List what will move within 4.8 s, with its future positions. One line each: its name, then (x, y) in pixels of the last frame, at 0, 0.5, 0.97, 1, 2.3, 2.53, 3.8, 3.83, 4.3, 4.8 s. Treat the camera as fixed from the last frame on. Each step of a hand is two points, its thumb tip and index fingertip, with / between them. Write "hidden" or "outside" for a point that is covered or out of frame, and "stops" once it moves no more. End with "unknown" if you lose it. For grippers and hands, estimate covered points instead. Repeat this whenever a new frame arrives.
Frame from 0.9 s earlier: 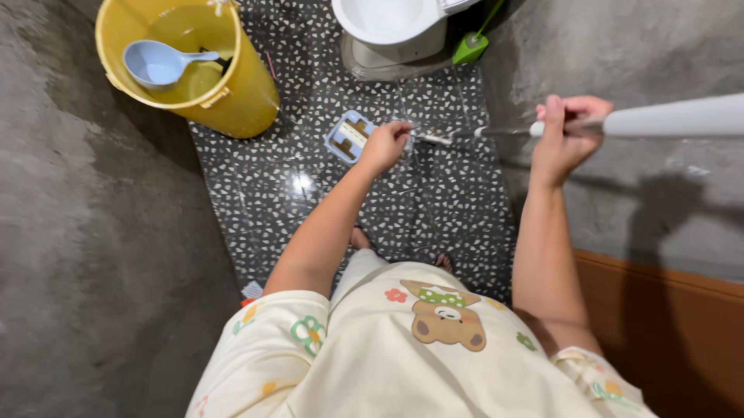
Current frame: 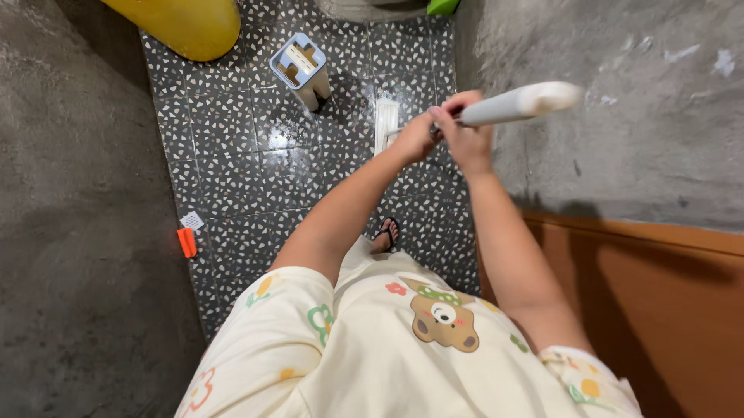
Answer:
flat mop with white and metal handle: (448, 123) (509, 151) (353, 156) (333, 159) (147, 196) (209, 186) (398, 186) (386, 192) (233, 277) (297, 285)
left hand: (447, 133)/(450, 116) (523, 159)/(520, 140) (386, 159)/(396, 140) (369, 159)/(379, 138) (190, 175)/(198, 181) (246, 177)/(247, 174) (421, 169)/(423, 166) (412, 172)/(414, 168) (271, 241)/(272, 239) (320, 255)/(320, 249)
right hand: (440, 110)/(452, 112) (519, 129)/(540, 118) (299, 145)/(314, 148) (271, 147)/(287, 148) (99, 208)/(109, 204) (181, 181)/(192, 191) (378, 183)/(396, 200) (366, 189)/(384, 206) (185, 317)/(204, 317) (298, 307)/(306, 315)

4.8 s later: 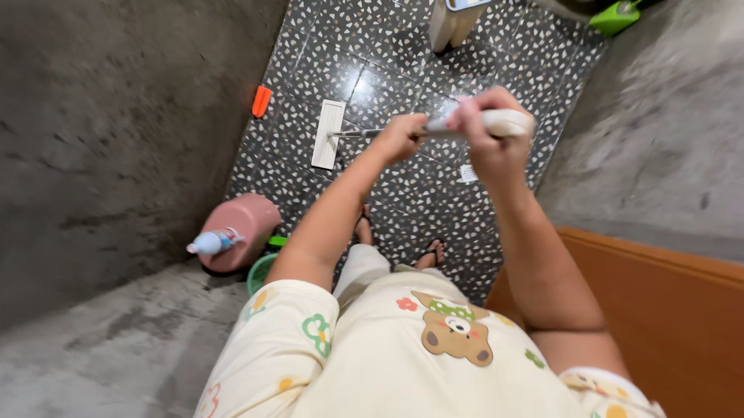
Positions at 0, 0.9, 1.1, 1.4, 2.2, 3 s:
flat mop with white and metal handle: (416, 130) (379, 133) (368, 133) (411, 148) (675, 230) (464, 171)
left hand: (423, 138)/(428, 131) (401, 149)/(401, 145) (386, 144)/(384, 137) (434, 163)/(429, 153) (667, 236)/(663, 229) (475, 167)/(458, 172)
right hand: (467, 103)/(467, 117) (451, 154)/(451, 158) (430, 156)/(431, 158) (489, 159)/(490, 163) outside (477, 149)/(495, 151)

